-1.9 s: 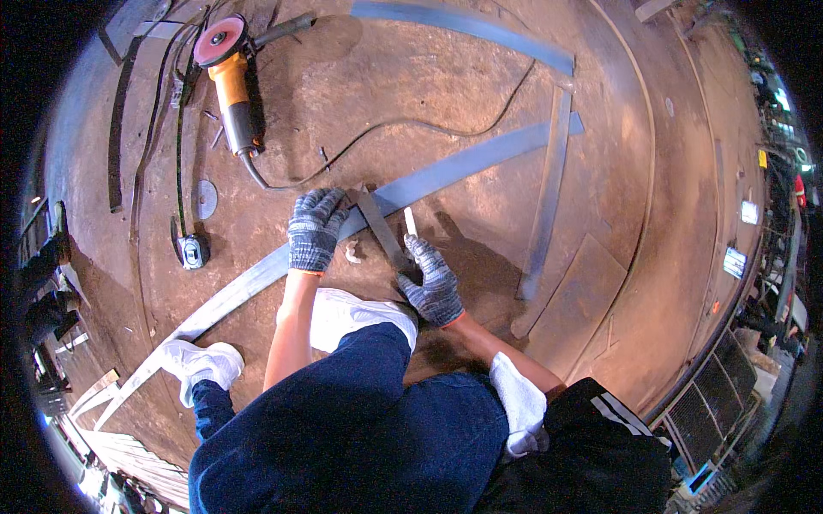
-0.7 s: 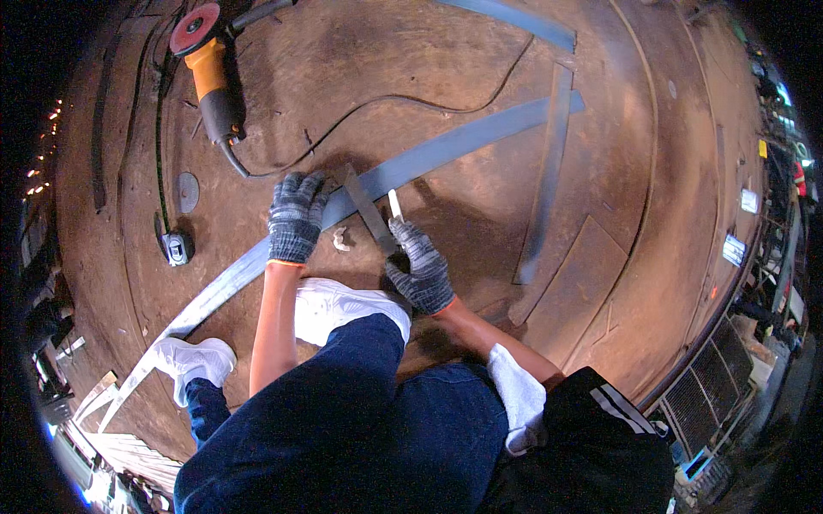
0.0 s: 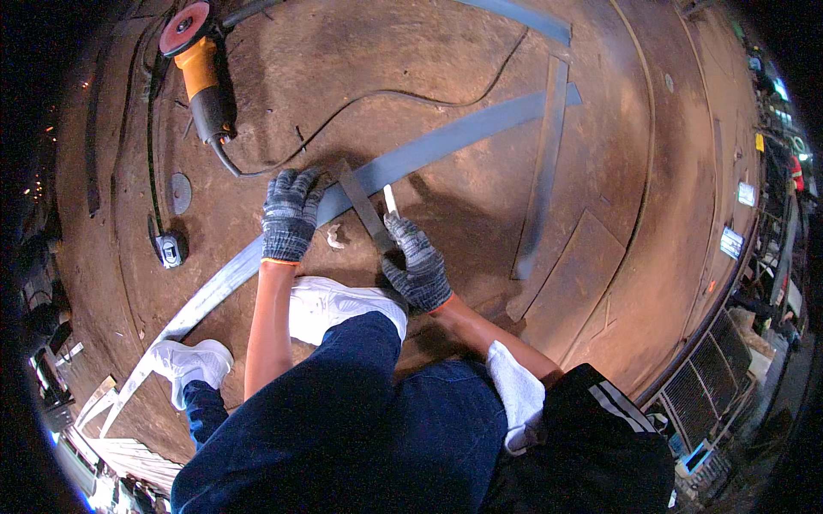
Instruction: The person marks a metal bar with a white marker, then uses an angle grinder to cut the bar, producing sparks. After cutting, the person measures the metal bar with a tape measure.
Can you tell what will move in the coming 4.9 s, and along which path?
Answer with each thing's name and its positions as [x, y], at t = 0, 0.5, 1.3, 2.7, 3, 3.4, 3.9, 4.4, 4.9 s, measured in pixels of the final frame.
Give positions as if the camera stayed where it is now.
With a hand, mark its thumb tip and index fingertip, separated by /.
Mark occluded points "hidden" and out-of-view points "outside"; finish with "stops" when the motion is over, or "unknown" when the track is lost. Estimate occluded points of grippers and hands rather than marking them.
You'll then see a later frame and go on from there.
white marker stick: [390, 199] [391, 198] [391, 198] [340, 190] [341, 189] [340, 186] [352, 202] [359, 208] [341, 187]
left hand: [315, 191]/[314, 173] [314, 192]/[311, 173] [317, 191]/[313, 171] [354, 214]/[340, 171] stops
right hand: [390, 260]/[391, 219] [388, 259]/[390, 219] [387, 261]/[391, 218] [370, 195]/[367, 177] [373, 197]/[367, 178] [364, 197]/[365, 182] [377, 216]/[376, 203] [382, 221]/[379, 209] [374, 195]/[368, 177]

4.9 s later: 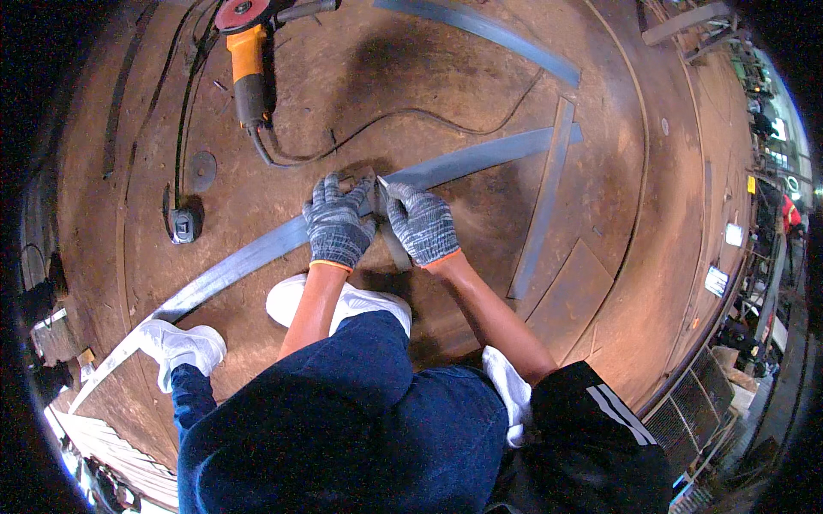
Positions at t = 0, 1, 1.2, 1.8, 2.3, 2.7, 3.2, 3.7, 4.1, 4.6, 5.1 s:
metal try square: [383, 218] [381, 213] [375, 209] [302, 214] [241, 208] [229, 225] [203, 220] [186, 211] stops
white marker stick: [383, 184] [420, 221] [430, 217] [450, 206] [424, 44] [351, 30] stops
long flat metal bar: [339, 212] [339, 212] [339, 212] [339, 212] [339, 212] [339, 212] [339, 212] [325, 227] [313, 229] [318, 223] [348, 208]
short flat metal strip: [548, 197] [548, 197] [548, 197] [548, 197] [548, 197] [548, 197] [542, 194] [547, 191] [509, 58] [485, 21] [485, 21]
left hand: [369, 218]/[367, 177] [349, 202]/[345, 177] [326, 190]/[327, 171] [252, 215]/[251, 195] [242, 240]/[235, 216] [281, 257]/[278, 235] [250, 241]/[245, 219] [312, 236]/[294, 208] [301, 258]/[275, 230] [288, 254]/[280, 240] [324, 235]/[308, 216]
right hand: [393, 204]/[390, 187] [428, 233]/[429, 222] [438, 230]/[439, 222] [461, 218]/[460, 208] [415, 54]/[411, 56] [439, 104]/[464, 92] [536, 203]/[543, 203] [548, 184]/[551, 191] [517, 39]/[518, 56] [432, 124]/[433, 103] [478, 170]/[468, 144]

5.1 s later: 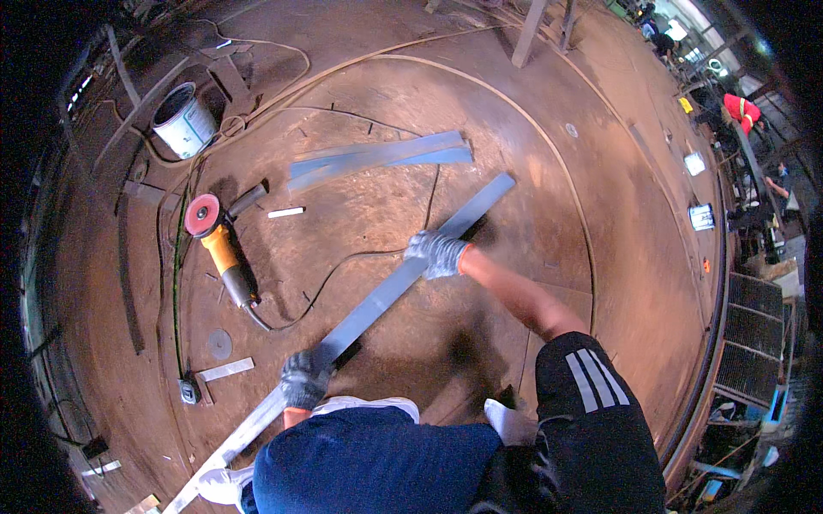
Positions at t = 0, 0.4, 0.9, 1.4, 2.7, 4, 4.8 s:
orange angle grinder: [220, 249] [220, 249] [220, 249] [212, 243] [331, 61] [150, 392] [174, 440]
long flat metal bar: [334, 344] [353, 325] [314, 366] [358, 328] [336, 353] stops
short flat metal strip: [375, 155] [375, 155] [375, 155] [375, 155] [375, 155] [314, 214] [417, 164]
short blue flat metal strip: [383, 159] [383, 159] [383, 159] [383, 159] [383, 159] [309, 217] [412, 167]
left hand: [331, 368]/[314, 358] [356, 343]/[338, 324] [321, 359]/[316, 350] [332, 369]/[321, 356] [194, 269]/[185, 261] [174, 397]/[176, 381] [183, 442]/[192, 430]
right hand: [425, 273]/[409, 257] [458, 239]/[444, 223] [282, 249]/[302, 245] [219, 267]/[237, 235] [284, 113]/[297, 102] [306, 236]/[317, 216] [409, 147]/[414, 147]

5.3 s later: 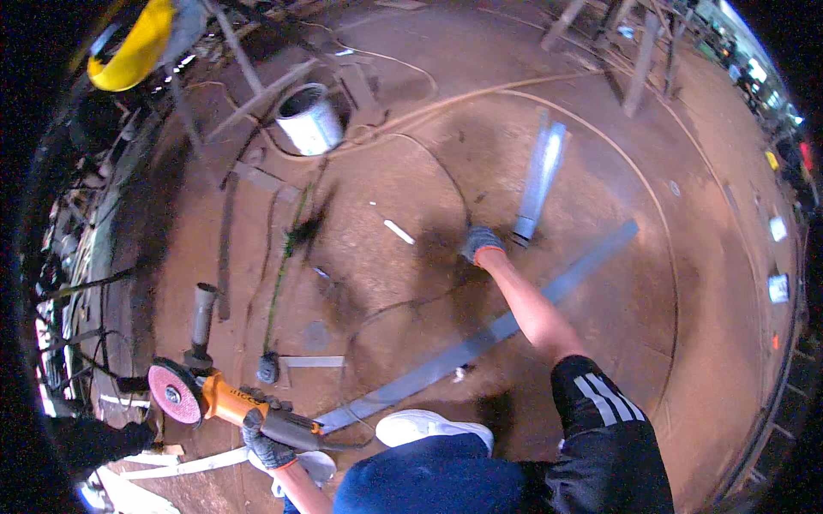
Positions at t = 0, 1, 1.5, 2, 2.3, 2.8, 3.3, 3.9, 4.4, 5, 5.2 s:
orange angle grinder: [231, 405] [276, 285] [477, 219] [455, 242] [447, 244] [477, 239] [507, 238] [578, 216] [632, 330] [587, 332] [582, 335]
long flat metal bar: [424, 375] [424, 375] [424, 375] [424, 375] [424, 375] [424, 375] [424, 375] [424, 375] [424, 375] [458, 350] [453, 355]
left hand: [254, 415]/[247, 389] [317, 304]/[298, 260] [505, 257]/[499, 233] [477, 253]/[481, 235] [473, 258]/[477, 250] [507, 276]/[487, 256] [518, 296]/[488, 251] [541, 317]/[534, 283] [444, 383]/[441, 369] [449, 372]/[434, 350] [427, 385]/[417, 361]
right hand: [455, 244]/[471, 235] [339, 347]/[324, 310] [484, 314]/[486, 254] [547, 332]/[523, 281] [508, 346]/[503, 305] [486, 289]/[481, 266] [486, 264]/[489, 246] [553, 225]/[547, 224] [611, 345]/[619, 336] [572, 350]/[587, 337] [569, 353]/[586, 339]

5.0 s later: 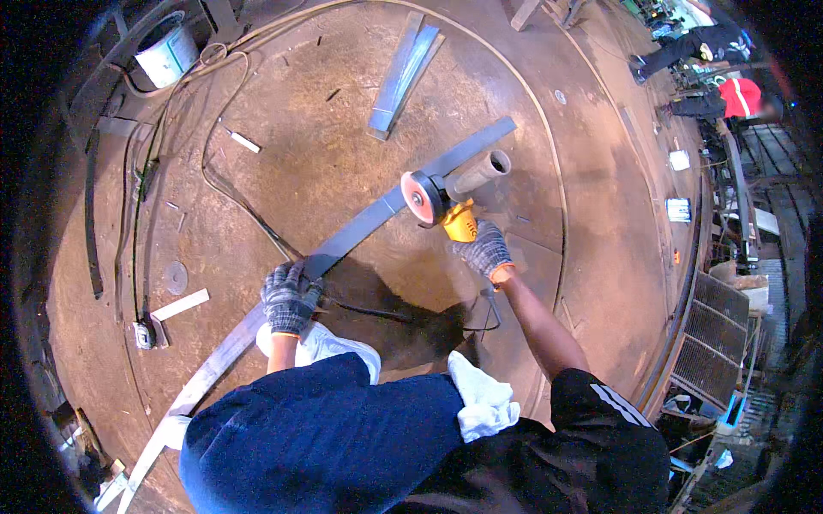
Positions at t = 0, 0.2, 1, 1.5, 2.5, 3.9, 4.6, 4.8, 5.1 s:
orange angle grinder: [463, 226] [458, 231] [466, 230] [444, 224] [444, 218] [434, 203] [429, 193] stops
long flat metal bar: [321, 260] [318, 266] [304, 260] [310, 259] [303, 267] stops
left hand: [316, 286]/[296, 264] [297, 306]/[281, 280] [283, 293]/[272, 278] stops
right hand: [448, 246]/[464, 232] [445, 250]/[463, 235] [449, 250]/[460, 233] [439, 245]/[458, 228] [436, 240]/[456, 225] [426, 228]/[446, 205] [425, 217]/[443, 202] stops

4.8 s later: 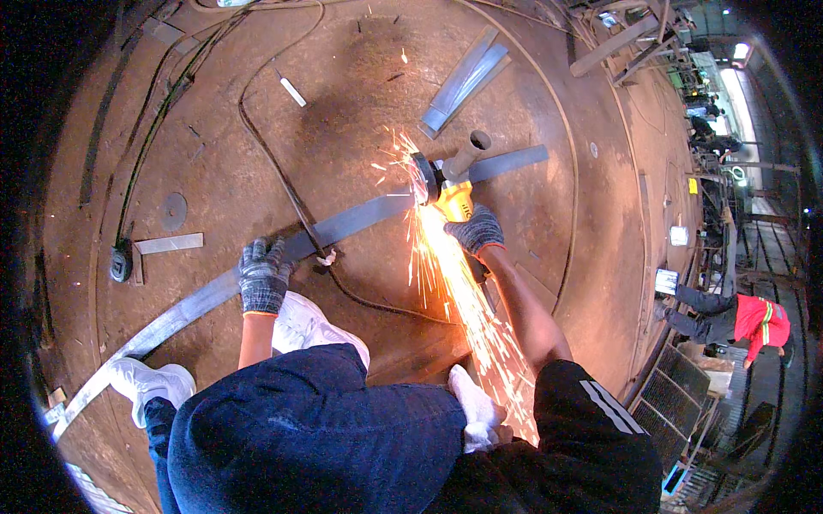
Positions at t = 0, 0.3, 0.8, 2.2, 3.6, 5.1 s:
orange angle grinder: [455, 204] [457, 207] [461, 215] [465, 225] [460, 204] [464, 219]
right hand: [448, 226]/[466, 217] [448, 229]/[468, 220] [452, 237]/[474, 224] [456, 247]/[477, 235] [450, 228]/[471, 217] [454, 244]/[476, 231]

